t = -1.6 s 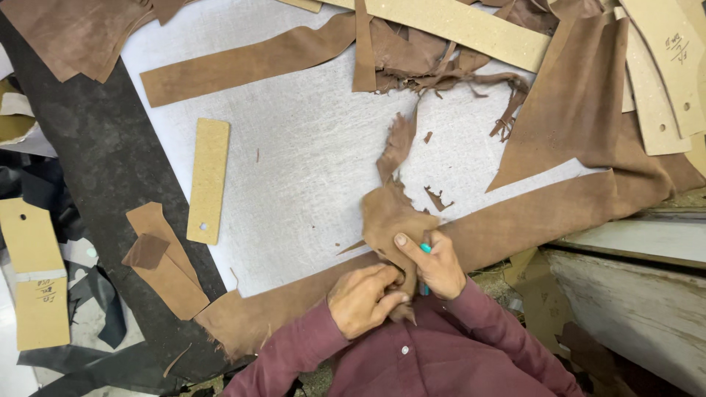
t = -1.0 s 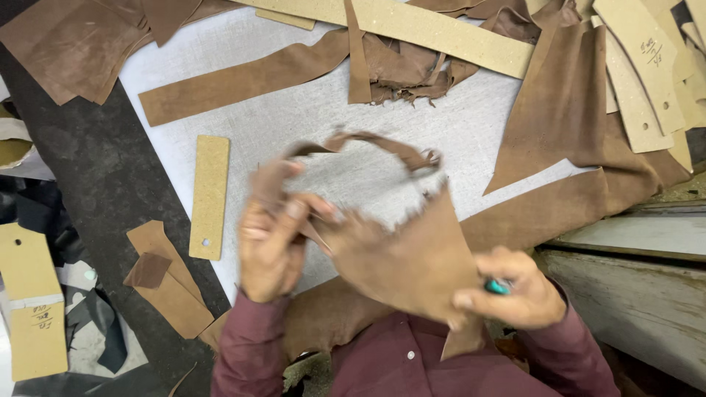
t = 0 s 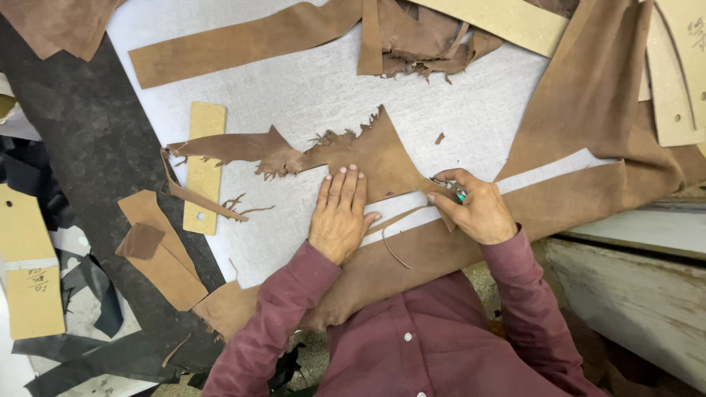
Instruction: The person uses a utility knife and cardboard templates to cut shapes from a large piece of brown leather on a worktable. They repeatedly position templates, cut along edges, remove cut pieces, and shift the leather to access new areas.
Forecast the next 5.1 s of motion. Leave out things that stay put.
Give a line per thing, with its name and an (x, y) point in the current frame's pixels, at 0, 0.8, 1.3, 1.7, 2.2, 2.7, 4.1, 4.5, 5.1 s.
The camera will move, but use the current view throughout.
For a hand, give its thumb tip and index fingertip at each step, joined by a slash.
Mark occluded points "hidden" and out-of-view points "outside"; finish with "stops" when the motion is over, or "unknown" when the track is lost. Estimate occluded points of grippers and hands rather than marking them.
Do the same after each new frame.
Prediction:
teal utility knife: (456, 192) (494, 230) (414, 283) (473, 315) (495, 321) (532, 322) outside outside (651, 132)
small ragged leather scrap with long tail: (364, 163) (370, 171) (351, 229) (448, 339) (428, 277) hidden hidden hidden hidden
long brown leather strip: (243, 42) (243, 42) (243, 42) (243, 42) (243, 42) (243, 42) (243, 42) (243, 42) (280, 39)
long cardboard strip template: (496, 17) (496, 17) (496, 17) (496, 17) (496, 17) (496, 17) outside outside outside
left hand: (382, 214)/(362, 173) (413, 286)/(395, 230) (370, 285)/(334, 247) (442, 349)/(457, 341) (442, 283)/(438, 268) (459, 329)/(456, 305) (443, 276)/(429, 261) (364, 182)/(358, 172) outside
right hand: (429, 197)/(438, 176) (474, 202)/(470, 180) (392, 290)/(394, 283) (443, 315)/(441, 294) (483, 319)/(490, 303) (506, 298)/(496, 282) outside outside (627, 115)/(654, 91)

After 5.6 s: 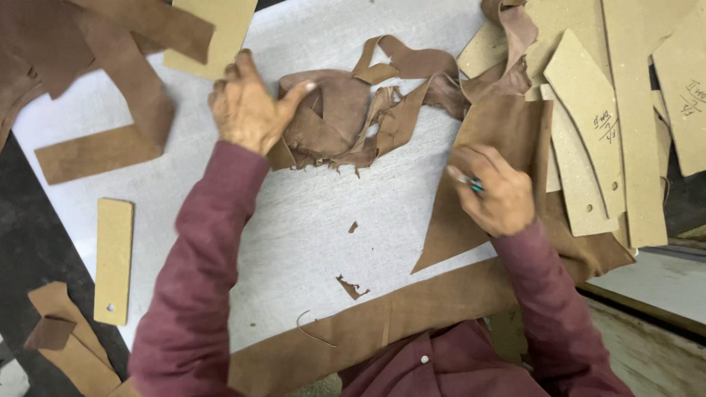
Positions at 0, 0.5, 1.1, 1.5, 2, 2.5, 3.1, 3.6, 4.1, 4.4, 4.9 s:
teal utility knife: (473, 184) (387, 109) (394, 194) (397, 234) (408, 277) (413, 255) (422, 252) (386, 201) (364, 230) (332, 195) (365, 242)
wide leather offcut with frayed edge: (329, 116) (315, 158) (306, 94) (294, 211) (294, 240) (301, 225) (316, 217) (304, 233) (310, 245) (301, 242) (309, 246)
long brown leather strip: (143, 99) (106, 174) stops
left hand: (303, 82)/(238, 45) (260, 149)/(258, 133) (169, 110)/(171, 97) (216, 260)/(221, 249) (229, 305)/(227, 291) (400, 262)/(360, 203) (363, 257)/(313, 204) (371, 269)/(339, 214) (346, 263)/(300, 230) (347, 265)/(298, 226) (360, 280)/(321, 236)
right hand: (457, 171)/(463, 150) (348, 126)/(345, 110) unknown

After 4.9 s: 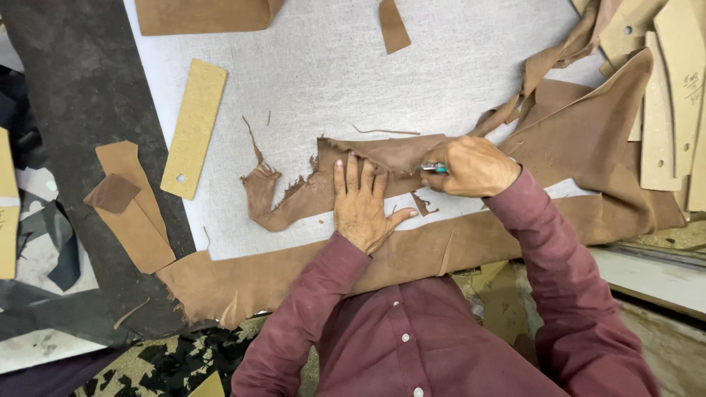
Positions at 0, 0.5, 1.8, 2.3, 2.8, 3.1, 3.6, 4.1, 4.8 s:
teal utility knife: (439, 168) (406, 128) (468, 169) (484, 163) (494, 176) (469, 281) (490, 258) (480, 247) (614, 262)
wide leather offcut with frayed edge: (375, 168) (363, 161) (376, 146) (378, 154) stops
left hand: (413, 215)/(379, 168) (423, 211)/(386, 160) (413, 170)/(386, 115) (358, 204)/(319, 157) (342, 219)/(305, 174) (379, 311)/(370, 280) (440, 326)/(438, 301) (436, 339)/(432, 324) (437, 338)/(434, 330)
right hand: (426, 169)/(425, 163) (396, 134)/(395, 122) (422, 173)/(429, 130) (421, 192)/(448, 110) (434, 194)/(470, 125) (445, 260)/(438, 249) (474, 252)/(474, 247) (471, 251)/(471, 244) (600, 248)/(607, 238)

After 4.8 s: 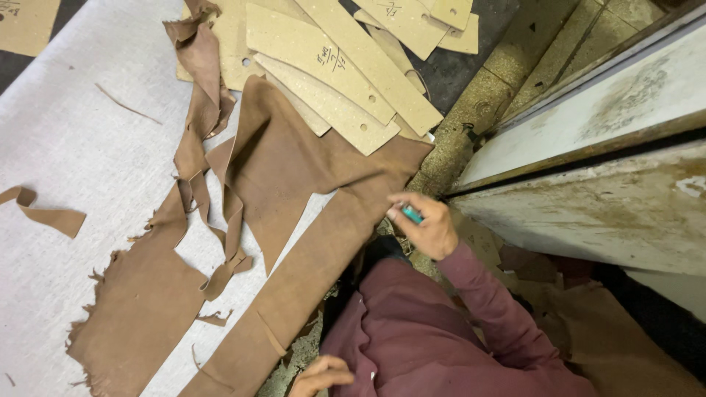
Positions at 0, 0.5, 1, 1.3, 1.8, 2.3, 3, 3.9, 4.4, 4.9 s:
teal utility knife: (410, 213) (485, 31) (445, 19) (422, 46) (388, 74) (380, 110) (390, 49) outside (460, 26) (405, 89)
long cardboard strip template: (375, 61) (375, 61) (375, 61) (375, 61) (350, 28) outside stops
curved cardboard template with writing: (314, 55) (314, 55) (314, 55) (314, 55) (314, 55) (308, 60) (306, 44) (308, 5) (371, 10) (281, 74)
tapered pale cardboard template: (329, 105) (329, 105) (329, 105) (329, 105) (329, 105) (329, 105) (329, 105) (296, 115) (299, 117) hidden
wide rectangular cardboard template with hole: hidden hidden hidden hidden hidden (379, 86) (398, 118) (377, 77) (392, 93) (329, 152)
large brown leather hide: (309, 182) (309, 182) (309, 182) (309, 182) (309, 182) (309, 182) (309, 174) (294, 186) (288, 192) (288, 192)
left hand: (358, 377)/(356, 368) (409, 297)/(400, 299) (388, 273)/(382, 272) (381, 280)/(372, 276) (381, 278)/(371, 272) (383, 269)/(374, 264) (386, 211)/(355, 195) (370, 196)/(330, 185) (351, 172)/(299, 162) (329, 176)/(285, 168)
right hand: (391, 212)/(392, 198) (455, 40)/outside (418, 43)/outside (407, 62)/(415, 15) (385, 91)/(398, 40) (368, 132)/(385, 88) (371, 85)/(371, 71) outside (419, 38)/(417, 22) (382, 104)/(400, 73)

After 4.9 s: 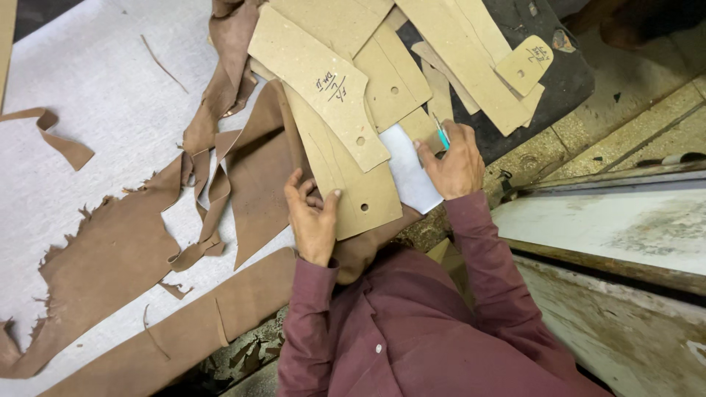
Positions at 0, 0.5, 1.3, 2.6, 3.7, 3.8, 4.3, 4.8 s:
teal utility knife: (442, 136) (492, 152) (302, 217) (307, 221) (156, 188) (172, 213) (177, 246) (233, 214)
wide rectangular cardboard template with hole: (344, 171) (366, 164) (371, 166) stops
short rectangular cardboard template with hole: (420, 127) (448, 138) (256, 227) (260, 233) (118, 229) (121, 229) (117, 240) (122, 240)
left hand: (337, 193)/(298, 169) (359, 191)/(333, 159) (212, 291)/(178, 278) (236, 253)/(185, 217) (127, 271)/(107, 263) (128, 268)/(110, 261) (115, 278)/(94, 262) (115, 279)/(95, 263)
right hand: (414, 142)/(444, 118) (461, 158)/(473, 163) (291, 229)/(287, 220) (295, 234)/(292, 222) (155, 200)/(144, 183) (176, 212)/(157, 198) (193, 245)/(165, 233) (223, 210)/(224, 190)

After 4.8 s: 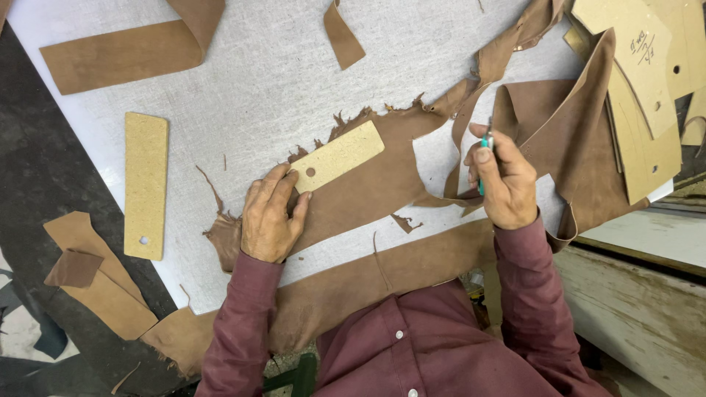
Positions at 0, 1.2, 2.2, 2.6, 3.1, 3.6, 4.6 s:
teal utility knife: (485, 158) (344, 184) (507, 106) (380, 144) (338, 147) (489, 94) (448, 171)
left hand: (306, 195)/(293, 174) (331, 165)/(361, 144) (318, 167)/(357, 145) (397, 216)/(358, 164) (411, 226)/(359, 178) (403, 218)/(356, 161) (343, 165)/(351, 132)
right hand: (480, 151)/(474, 129) (347, 192)/(325, 185) (485, 124)/(465, 113) (370, 153)/(355, 138) (316, 170)/(294, 157) (474, 101)/(471, 90) (446, 177)/(444, 160)

